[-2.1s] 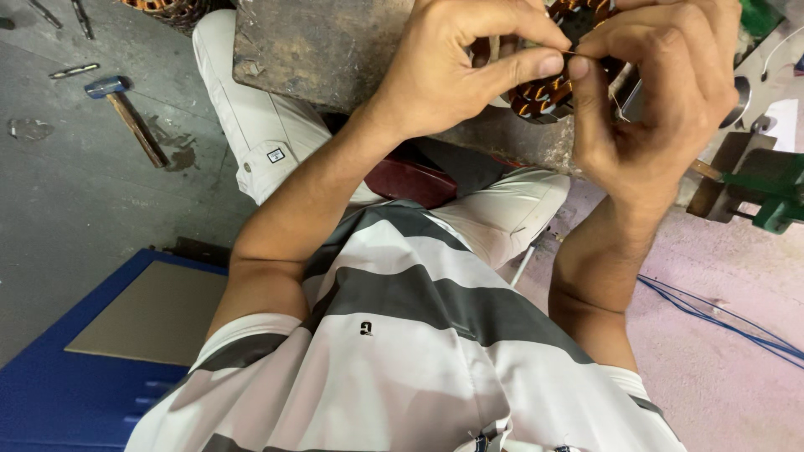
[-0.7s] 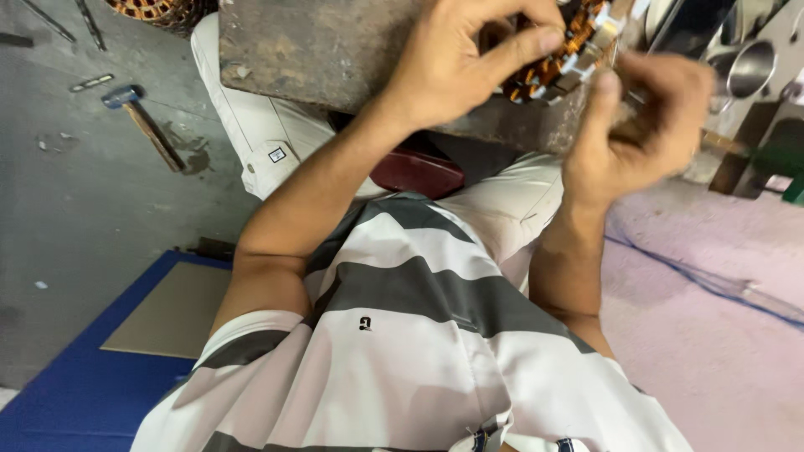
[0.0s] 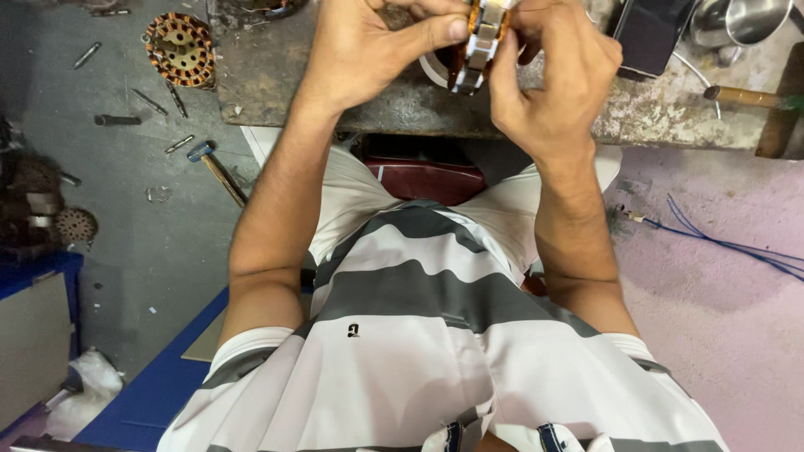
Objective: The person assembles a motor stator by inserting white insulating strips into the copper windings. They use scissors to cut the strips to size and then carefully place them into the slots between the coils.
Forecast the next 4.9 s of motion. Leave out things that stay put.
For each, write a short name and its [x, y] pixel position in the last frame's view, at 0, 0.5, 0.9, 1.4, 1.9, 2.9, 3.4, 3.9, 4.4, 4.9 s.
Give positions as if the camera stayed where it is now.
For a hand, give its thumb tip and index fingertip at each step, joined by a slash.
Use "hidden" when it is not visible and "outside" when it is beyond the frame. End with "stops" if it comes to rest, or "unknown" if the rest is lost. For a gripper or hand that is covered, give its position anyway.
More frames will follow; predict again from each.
copper-wound motor stator: [481, 35] [495, 25] [498, 26] [487, 18] [525, 25] [543, 7] outside stops
left hand: [460, 26]/[460, 16] [458, 74]/outside [471, 87]/outside [452, 106]/outside [495, 107]/outside [491, 112]/outside [475, 144]/outside [434, 143]/[410, 47] [420, 145]/[412, 83] [421, 139]/[414, 83]
right hand: [512, 31]/[515, 19] [628, 36]/[636, 23] [648, 78]/[660, 73] [592, 101]/[640, 64] [545, 109]/[608, 49] [536, 111]/[582, 51] outside outside outside unknown

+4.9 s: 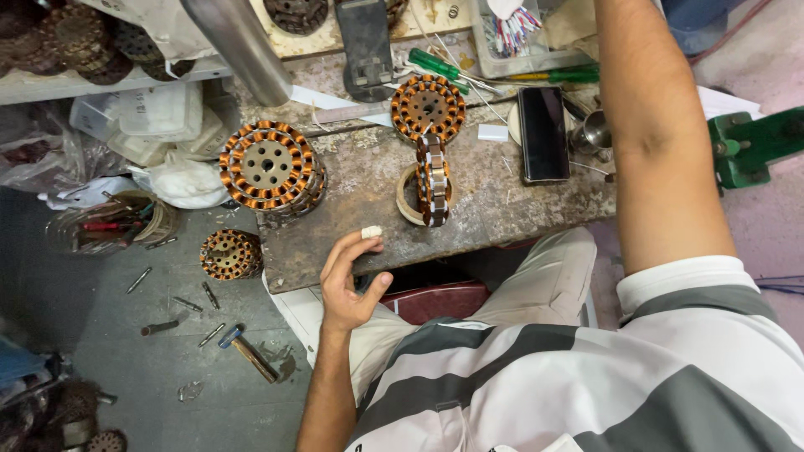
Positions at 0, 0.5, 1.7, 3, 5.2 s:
white insulating strip: hidden hidden [479, 274] [486, 292] [385, 269]
left hand: [389, 271]/[374, 239] [390, 272]/[377, 242] [472, 277]/[469, 270] [481, 296]/[480, 287] unknown

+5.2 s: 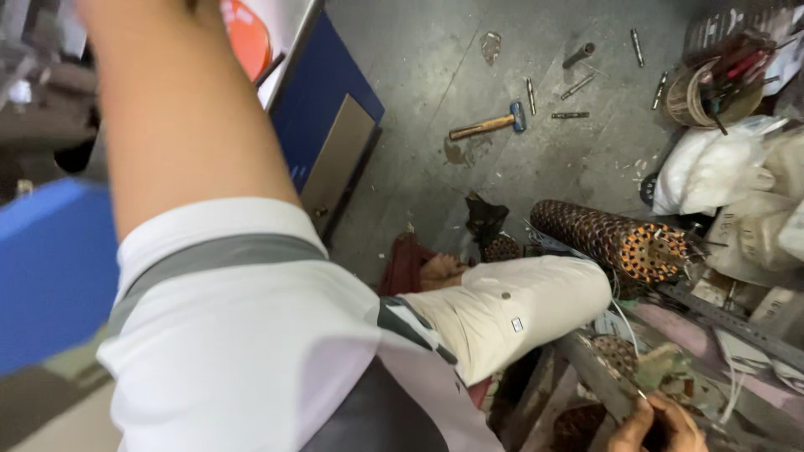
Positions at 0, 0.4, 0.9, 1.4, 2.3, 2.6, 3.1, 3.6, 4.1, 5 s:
white insulating strip: [642, 394] [656, 399] [674, 405] [696, 413] outside outside outside outside outside outside

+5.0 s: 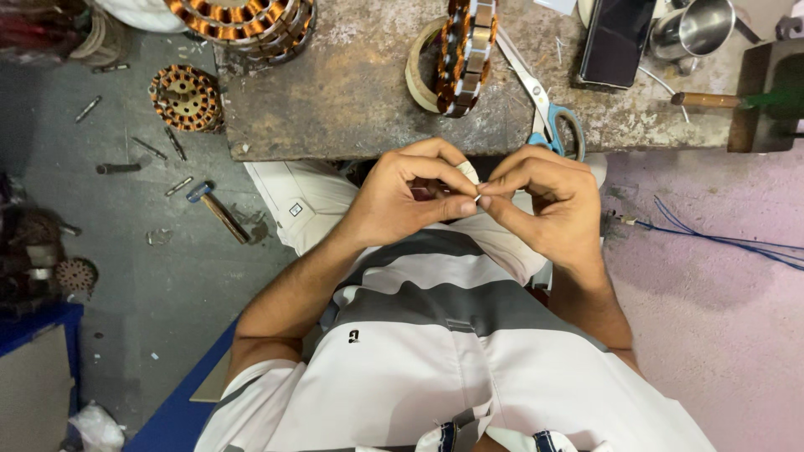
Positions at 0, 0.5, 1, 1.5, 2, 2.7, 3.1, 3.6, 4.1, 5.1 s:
blue-handled scissors: [543, 105] [544, 103] [616, 177] [499, 195] [487, 192] [488, 192] [528, 172] [507, 175] [483, 211] [457, 200]
white insulating strip: [479, 197] [468, 172] [460, 137] [489, 164] [472, 168] [472, 166] [408, 99] [351, 64] [354, 87] [412, 169]
left hand: [472, 209]/[475, 191] [456, 175]/[454, 173] [441, 142]/[436, 141] [468, 163]/[464, 164] [450, 164]/[447, 168] [452, 165]/[450, 164] [394, 108]/[382, 114] [342, 70]/[348, 55] [348, 85]/[355, 81] [427, 159]/[424, 161]
right hand: [485, 201]/[487, 191] [540, 145]/[564, 125] [561, 227]/[563, 193] [471, 275]/[475, 220] [459, 275]/[468, 221] [461, 273]/[471, 220] [488, 235]/[504, 202] [477, 236]/[493, 205] [456, 253]/[473, 210] [434, 270]/[455, 230]

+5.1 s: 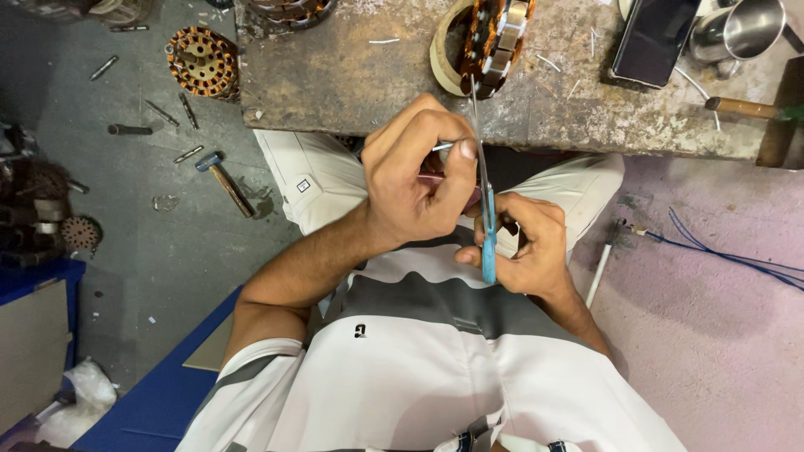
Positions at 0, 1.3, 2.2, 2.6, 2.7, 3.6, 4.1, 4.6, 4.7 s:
copper-wound motor stator: [498, 38] [498, 38] [498, 38] [502, 10] [502, 7] outside [523, 3] outside [562, 2]
blue-handled scissors: [485, 186] [598, 85] [607, 99] stops
white insulating strip: [445, 147] [531, 182] [515, 25] [513, 21] [511, 19] [512, 16] hidden hidden hidden
left hand: [462, 138]/[459, 140] [519, 188]/[531, 168] [470, 68]/outside [480, 70]/outside [480, 67]/outside [467, 74]/outside [475, 76]/outside [499, 71]/outside [508, 65]/outside
right hand: [452, 258]/[477, 218] [593, 145]/[590, 121] [524, 35]/[542, 27] [522, 32]/[537, 22] [521, 32]/[537, 21] [512, 30]/[532, 10] [514, 38]/[531, 19] [554, 78]/[570, 77] [577, 91]/[592, 94]

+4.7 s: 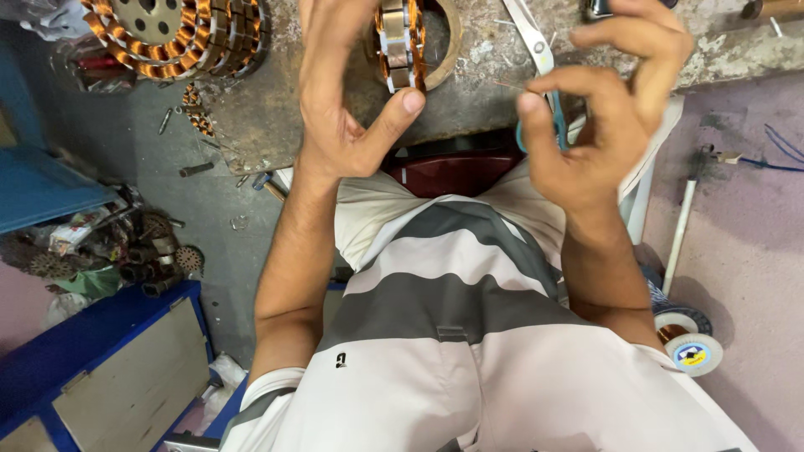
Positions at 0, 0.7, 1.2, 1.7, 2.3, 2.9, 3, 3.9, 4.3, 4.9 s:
copper-wound motor stator: [400, 40] [400, 40] [400, 40] [400, 40] [400, 40] [396, 58] [398, 59] [393, 62] [400, 62] [391, 57]
thin copper wire piece: [502, 84] [525, 164] [483, 153] [442, 142] [428, 49] [427, 51] [426, 49] [417, 54] hidden hidden
left hand: [418, 95]/outside [485, 161]/[516, 130] [482, 164]/[489, 155] [428, 145]/[417, 143] [360, 75]/[351, 49] [367, 64]/[370, 52] [368, 63]/[371, 52] [373, 68]/[369, 53] [380, 66]/[367, 50] [343, 76]/[336, 72]
right hand: [513, 91]/[535, 87] [535, 165]/[556, 163] [494, 149]/[495, 125] [453, 133]/[462, 113] [446, 44]/[457, 53] [439, 42]/[453, 49] [438, 40]/[451, 45] [427, 55]/[435, 40] [432, 53]/[437, 51] [441, 65]/[456, 35]

